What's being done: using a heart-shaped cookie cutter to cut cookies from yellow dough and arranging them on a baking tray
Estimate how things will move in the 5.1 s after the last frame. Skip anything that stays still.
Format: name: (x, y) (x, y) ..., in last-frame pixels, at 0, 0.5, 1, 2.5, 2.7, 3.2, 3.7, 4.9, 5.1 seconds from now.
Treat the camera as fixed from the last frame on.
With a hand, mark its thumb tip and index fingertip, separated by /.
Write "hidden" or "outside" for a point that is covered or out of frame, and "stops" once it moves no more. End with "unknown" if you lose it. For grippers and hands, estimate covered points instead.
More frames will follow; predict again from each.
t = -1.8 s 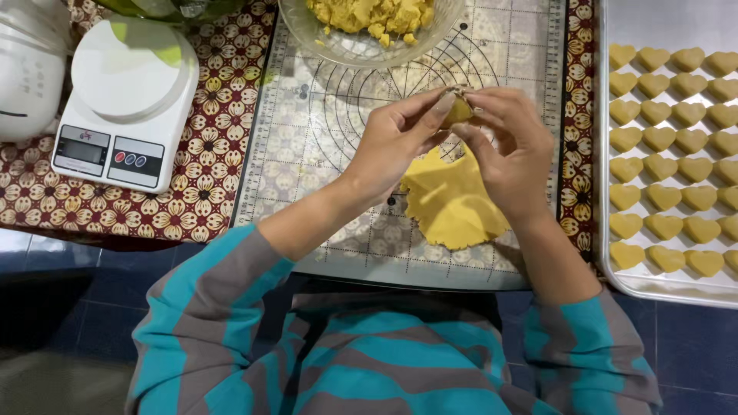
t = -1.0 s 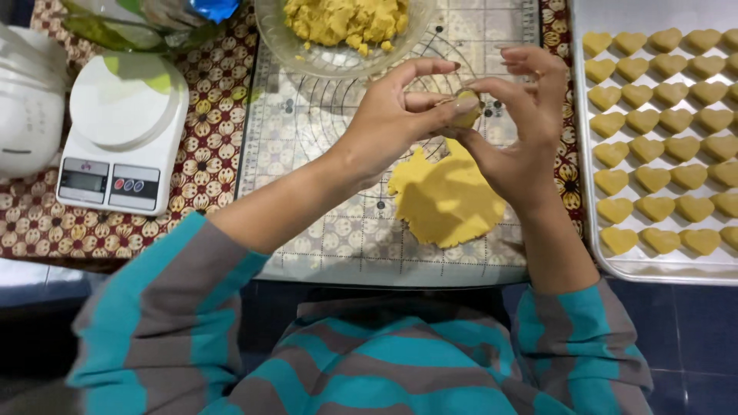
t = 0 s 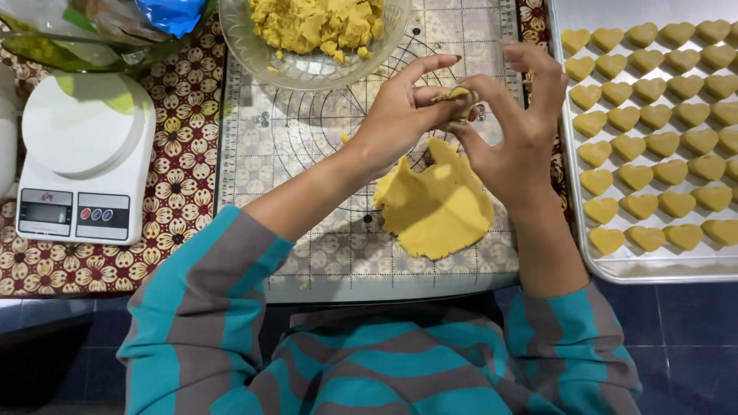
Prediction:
metal heart-shaped cookie cutter: (464, 106) (615, 59) (537, 70) (449, 165) (449, 164) (450, 164) (441, 156) (386, 158) (385, 154)
yellow dough heart: (459, 97) (488, 68) (496, 94) stops
yellow dough heart: hidden hidden hidden hidden hidden hidden (441, 154) (386, 159) (384, 153)
left hand: (468, 101)/(459, 59) (500, 74)/(504, 67) (479, 51)/(477, 46) (355, 195)/(368, 175) (364, 214)/(377, 196) (374, 315)/(419, 297) (370, 320)/(416, 301) (377, 149)/(376, 111) (381, 157)/(367, 93)
right hand: (449, 106)/(466, 83) (608, 63)/(626, 46) (519, 73)/(546, 50) (444, 179)/(451, 156) (441, 176)/(450, 159) (446, 170)/(449, 148) (448, 153)/(454, 123) (381, 189)/(390, 151) (381, 186)/(383, 129)

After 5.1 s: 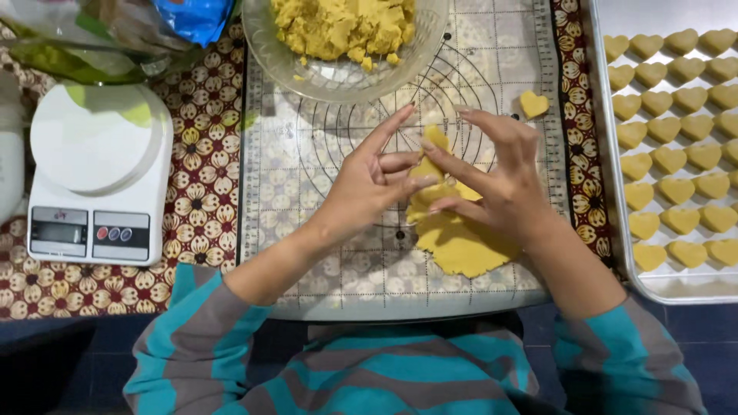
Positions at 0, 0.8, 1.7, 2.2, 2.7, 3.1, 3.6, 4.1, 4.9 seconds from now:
metal heart-shaped cookie cutter: (429, 175) (410, 157) (427, 182) (424, 188) (415, 179) (654, 115) (649, 133) (478, 213) (504, 208)
yellow dough heart: (428, 174) (410, 157) (427, 180) (423, 185) (454, 152) (479, 125) (510, 110) (502, 110) (502, 110)
left hand: (428, 180)/(408, 110) (406, 162)/(396, 116) (424, 194)/(414, 125) (423, 190)/(418, 138) (423, 186)/(416, 134) (488, 128)/(487, 106) (511, 126)/(530, 90) (413, 168)/(432, 137) (398, 198)/(413, 180)
right hand: (425, 209)/(428, 149) (418, 201)/(416, 145) (425, 191)/(431, 158) (427, 189)/(425, 164) (420, 199)/(415, 169) (633, 125)/(672, 90) (637, 141)/(660, 111) (474, 229)/(470, 193) (512, 216)/(498, 184)

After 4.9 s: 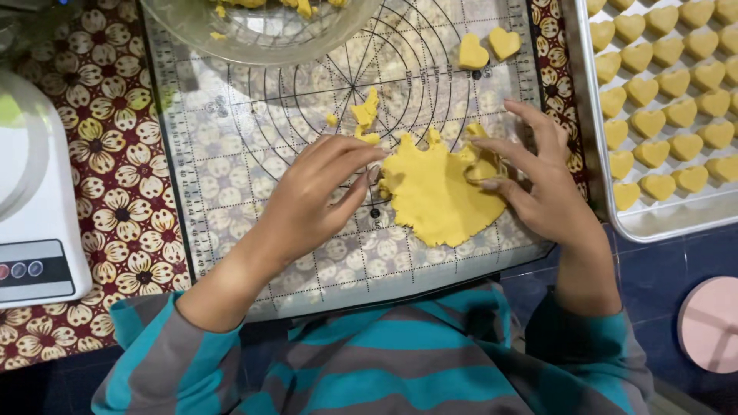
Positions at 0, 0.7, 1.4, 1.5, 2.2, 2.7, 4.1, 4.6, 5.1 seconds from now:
metal heart-shaped cookie cutter: (483, 168) (480, 160) (477, 160) (475, 158) (475, 154) (462, 143) (361, 132) (363, 137) (362, 140)
yellow dough heart: hidden hidden hidden hidden (475, 154) (462, 143) (362, 133) (364, 138) (363, 142)
left hand: (369, 176)/(384, 154) (375, 189)/(389, 163) (428, 302)/(444, 289) (427, 310)/(449, 297) (422, 314)/(440, 307) (419, 323)/(440, 313) (350, 136)/(324, 71) (350, 136)/(341, 88) (342, 130)/(341, 90)
right hand: (492, 175)/(475, 143) (476, 172)/(489, 144) (471, 172)/(485, 156) (470, 170)/(484, 157) (468, 151)/(503, 129) (472, 141)/(468, 121) (378, 169)/(365, 87) (353, 164)/(364, 108) (354, 155)/(365, 118)

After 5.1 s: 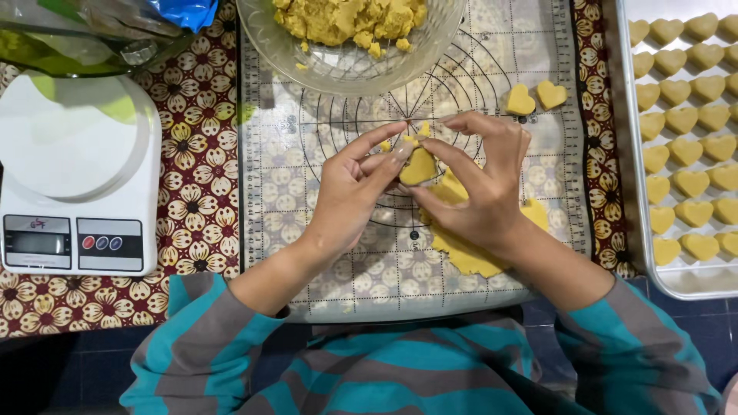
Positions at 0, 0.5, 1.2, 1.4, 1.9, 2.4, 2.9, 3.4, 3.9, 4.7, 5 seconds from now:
metal heart-shaped cookie cutter: (417, 166) (417, 165) (428, 163) (424, 166) (420, 169) (421, 169) (488, 178) (597, 271) (571, 254) (485, 207) (481, 205)
yellow dough heart: (417, 167) (417, 166) (428, 163) (423, 167) (418, 169) (417, 166) (469, 154) (572, 53) (550, 66) stops
left hand: (401, 155)/(403, 121) (404, 154)/(404, 124) (433, 182)/(424, 129) (431, 188)/(411, 124) (420, 179)/(407, 128) (418, 180)/(407, 134) (473, 174)/(466, 122) (578, 63)/(580, 49) (573, 79)/(561, 46) (411, 177)/(418, 156) (420, 197)/(430, 179)
right hand: (409, 178)/(424, 147) (403, 177)/(422, 151) (414, 177)/(430, 147) (412, 175)/(423, 149) (402, 185)/(422, 156) (413, 180)/(427, 152) (473, 165)/(503, 137) (587, 287)/(609, 247) (553, 266)/(578, 233) (459, 217)/(506, 195) (447, 228)/(516, 196)

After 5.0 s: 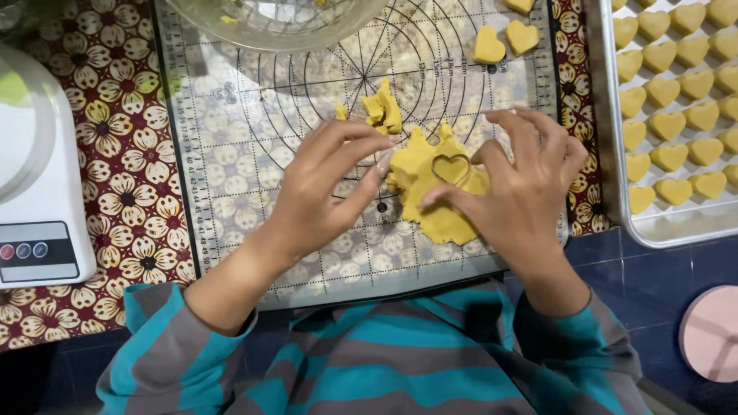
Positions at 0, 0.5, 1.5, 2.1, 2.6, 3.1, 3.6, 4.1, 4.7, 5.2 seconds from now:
metal heart-shaped cookie cutter: (451, 168) (455, 171) (458, 161) (453, 158) (457, 158) (463, 136) (467, 130) (434, 142) (415, 115) (416, 100)
yellow dough heart: hidden hidden hidden hidden (457, 158) (464, 134) (466, 131) (435, 146) (417, 123) (417, 103)
left hand: (380, 166)/(390, 144) (387, 166)/(397, 150) (392, 180)/(405, 165) (398, 191)/(412, 178) (433, 279)/(463, 243) (433, 295)/(467, 243) (438, 266)/(457, 205) (430, 141)/(436, 112) (399, 95)/(403, 79) (415, 112)/(416, 81)
right hand: (415, 197)/(488, 155) (446, 195)/(462, 157) (440, 174)/(465, 150) (440, 170)/(457, 158) (443, 163)/(478, 135) (471, 124)/(487, 107) (472, 135)/(459, 100) (460, 139)/(438, 91) (442, 122)/(428, 73) (425, 126)/(430, 79)

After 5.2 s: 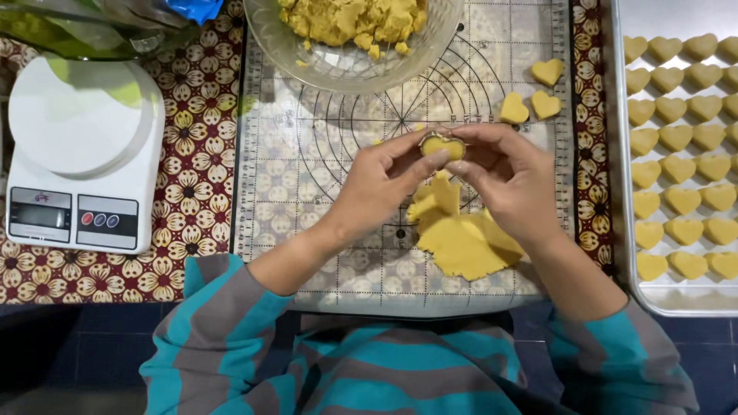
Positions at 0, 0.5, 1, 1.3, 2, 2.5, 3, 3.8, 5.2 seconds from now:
metal heart-shaped cookie cutter: (442, 145) (444, 156) (433, 158) (431, 160) (420, 165) outside outside (449, 210) (438, 197)
yellow dough heart: (442, 148) (444, 157) (433, 159) (428, 158) (410, 156) (516, 80) (520, 71) (511, 75) (511, 75)
left hand: (438, 154)/(443, 130) (439, 170)/(440, 128) (441, 172)/(427, 117) (440, 165)/(425, 118) (441, 166)/(434, 122) (523, 85)/(529, 66) (532, 69)/(532, 61) (412, 148)/(421, 134) (416, 185)/(434, 171)
right hand: (447, 167)/(455, 130) (429, 166)/(450, 133) (425, 168)/(439, 139) (428, 170)/(439, 140) (426, 179)/(429, 150) (698, 120)/outside (712, 125)/outside (461, 220)/(428, 191) (439, 213)/(445, 197)

